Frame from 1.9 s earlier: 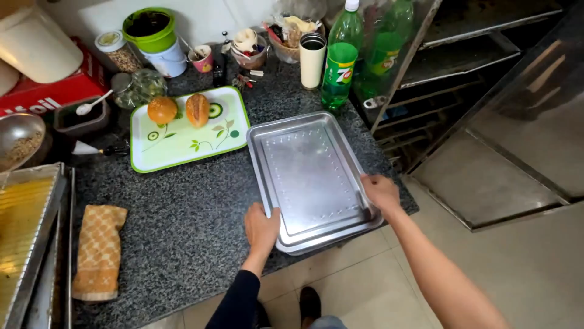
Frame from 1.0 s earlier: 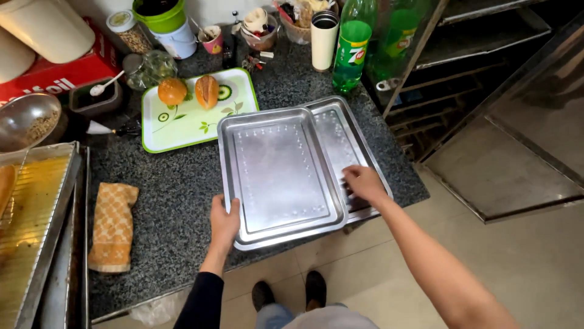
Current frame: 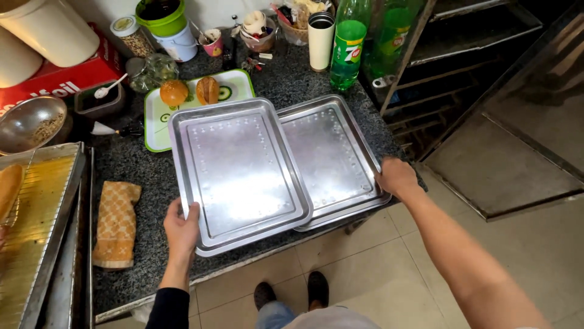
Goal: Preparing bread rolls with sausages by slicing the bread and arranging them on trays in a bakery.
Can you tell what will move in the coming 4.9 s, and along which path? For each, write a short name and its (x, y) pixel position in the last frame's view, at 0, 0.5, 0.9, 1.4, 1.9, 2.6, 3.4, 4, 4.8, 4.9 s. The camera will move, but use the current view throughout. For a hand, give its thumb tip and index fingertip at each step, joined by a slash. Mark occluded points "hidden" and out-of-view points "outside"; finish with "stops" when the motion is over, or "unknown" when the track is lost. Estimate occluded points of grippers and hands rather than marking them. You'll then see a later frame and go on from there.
shallow steel tray: (239, 174) (246, 175) (241, 177) (256, 162) (292, 141) (174, 135) stops
shallow steel tray: (323, 159) (325, 157) (336, 150) (393, 155) (382, 159) (298, 188) (215, 198) (150, 144) stops
left hand: (196, 204)/(190, 197) (203, 204)/(196, 198) (198, 205)/(191, 199) (217, 188)/(209, 182) (272, 164)/(265, 161) (241, 191)/(249, 193) (207, 232)/(212, 232) (220, 239)/(226, 237) (210, 234)/(215, 232) (211, 217)/(213, 219)
right hand: (376, 175)/(387, 169) (377, 173)/(385, 168) (391, 147)/(398, 152) (467, 156)/(469, 165) (451, 167)/(443, 176) (370, 143)/(364, 151) (274, 172)/(277, 168) (262, 179)/(257, 178) (225, 211)/(220, 168) (222, 213)/(215, 169)

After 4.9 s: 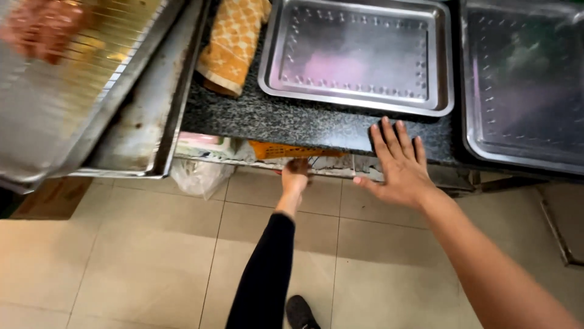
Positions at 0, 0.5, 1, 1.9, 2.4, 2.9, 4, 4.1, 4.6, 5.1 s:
orange plastic basket: (297, 151) (297, 165) (288, 175) (288, 175) (288, 175) (278, 175) (290, 165) stops
long knife with dark handle: hidden hidden hidden (266, 150) (255, 256) (245, 209) (210, 231) (195, 176) (137, 29) outside
left hand: (305, 159)/(304, 161) (295, 167)/(293, 180) (290, 197)/(282, 211) (279, 158)/(271, 161) (258, 245)/(265, 245) (255, 204)/(263, 206) (210, 276)/(200, 281) (195, 262)/(185, 263) (165, 147)/(166, 158) (156, 44)/(152, 34)
right hand: (355, 182)/(374, 127) (354, 176)/(366, 118) (352, 181)/(365, 123) (334, 181)/(360, 123) (324, 197)/(343, 134) (319, 203)/(340, 141) (335, 150)/(335, 134) (333, 133)/(327, 128) (375, 20)/(351, 27) outside

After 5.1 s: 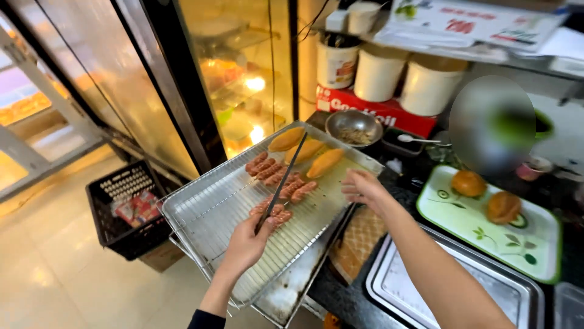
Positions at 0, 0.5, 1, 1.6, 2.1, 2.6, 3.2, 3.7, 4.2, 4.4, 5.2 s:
long knife with dark handle: (282, 181) (289, 161) (286, 158) (351, 165) (364, 182) (367, 185) (374, 173) (374, 164) (377, 167) (373, 177) (370, 178)
long golden bread roll: (325, 163) (346, 167) (341, 167) (370, 189) stops
left hand: (272, 219)/(271, 211) (273, 195)/(277, 204) (267, 194)/(270, 204) (334, 204)/(329, 206) (354, 205)/(345, 204) (351, 213)/(344, 212) (353, 208)/(346, 207) (350, 204)/(344, 204) (353, 209)/(346, 204) (355, 212)/(348, 209) (348, 218)/(342, 214)
right hand: (349, 171)/(346, 176) (350, 161)/(354, 168) (338, 158)/(354, 158) (398, 177)/(366, 174) (392, 177)/(371, 176) (393, 174)/(373, 176) (397, 174)/(374, 175) (391, 174)/(369, 176) (392, 173)/(370, 177) (395, 173)/(373, 176) (392, 177)/(374, 176)

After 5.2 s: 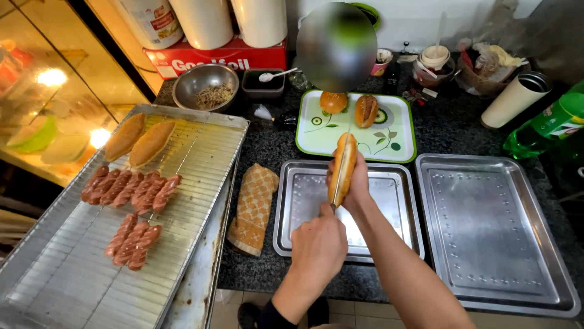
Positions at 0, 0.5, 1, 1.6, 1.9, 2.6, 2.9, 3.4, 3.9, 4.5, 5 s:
long knife with dark handle: (342, 166) (340, 169) (348, 183) (358, 191) (358, 194) (349, 198) (347, 200) (351, 199) (281, 182) (275, 172) (260, 156)
long golden bread roll: (342, 169) (344, 174) (356, 173) (391, 171) (398, 170) (381, 171) (378, 176) (383, 166) (367, 175) (341, 184) (332, 182)
left hand: (337, 219)/(327, 214) (340, 215)/(329, 211) (343, 222)/(332, 217) (355, 230)/(343, 226) (353, 229)/(342, 225) (344, 236)/(333, 230) (343, 236)/(332, 230) (344, 233)/(332, 227) (260, 219)/(256, 216) (257, 214)/(249, 220) (249, 201)/(243, 191)
right hand: (354, 149)/(337, 154) (347, 155)/(332, 162) (360, 150)/(345, 154) (372, 145)/(361, 149) (371, 147)/(359, 151) (366, 143)/(357, 147) (364, 146)/(355, 151) (375, 141)/(367, 145) (379, 153)/(365, 158) (342, 169)/(345, 173) (332, 152)/(334, 153)

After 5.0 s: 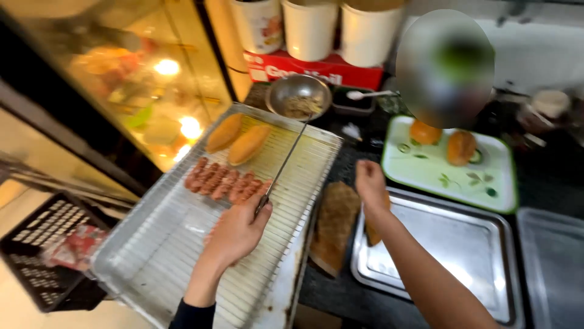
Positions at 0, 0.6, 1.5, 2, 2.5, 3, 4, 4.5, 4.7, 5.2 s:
long knife with dark handle: (286, 161) (262, 172) (335, 155) (376, 165) (379, 173) (387, 178) (384, 181) (387, 183) (384, 199) (383, 184)
long golden bread roll: (248, 144) (290, 145) (357, 169) (383, 179) (390, 182) (397, 179) (396, 177) (397, 174) (403, 171) (395, 172)
left hand: (270, 204)/(266, 194) (256, 219)/(252, 224) (327, 207)/(318, 208) (367, 216)/(355, 212) (373, 225)/(358, 221) (378, 226)/(366, 221) (375, 230)/(361, 225) (377, 230)/(365, 227) (377, 237)/(365, 235) (378, 229)/(366, 226)
right hand: (359, 164)/(361, 164) (292, 141)/(301, 139) (383, 147)/(348, 154) (384, 161)/(361, 168) (389, 164)/(370, 171) (397, 164)/(377, 171) (396, 158)/(375, 165) (400, 158)/(381, 161) (403, 156)/(390, 159) (394, 156)/(380, 161)

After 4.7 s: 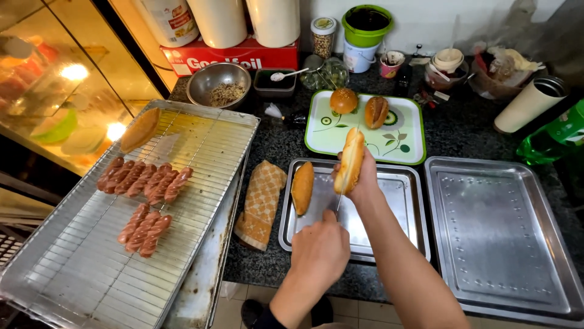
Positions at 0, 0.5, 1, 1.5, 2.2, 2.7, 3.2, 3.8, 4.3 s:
long knife with dark handle: (342, 187) (340, 174) (339, 192) (340, 193) (301, 175) (272, 164) (186, 165) (147, 174) (152, 176)
long golden bread roll: (349, 161) (341, 163) (348, 157) (355, 148) (342, 178) (333, 182) (353, 198) stops
long golden bread roll: (140, 129) (140, 129) (140, 129) (140, 129) (140, 129) (140, 129) (140, 129) (131, 135) (73, 131)
left hand: (339, 225)/(329, 224) (339, 217)/(329, 216) (338, 224)/(328, 223) (339, 220)/(328, 221) (283, 223)/(284, 220) (260, 214)/(263, 217) (190, 214)/(194, 218) (150, 227)/(159, 225) (158, 229)/(167, 227)
right hand: (360, 144)/(348, 148) (352, 145)/(339, 151) (356, 141)/(347, 145) (361, 132)/(353, 135) (351, 156)/(350, 169) (339, 170)/(347, 168) (262, 138)/(263, 136) (225, 128)/(235, 128) (211, 127)/(229, 115)

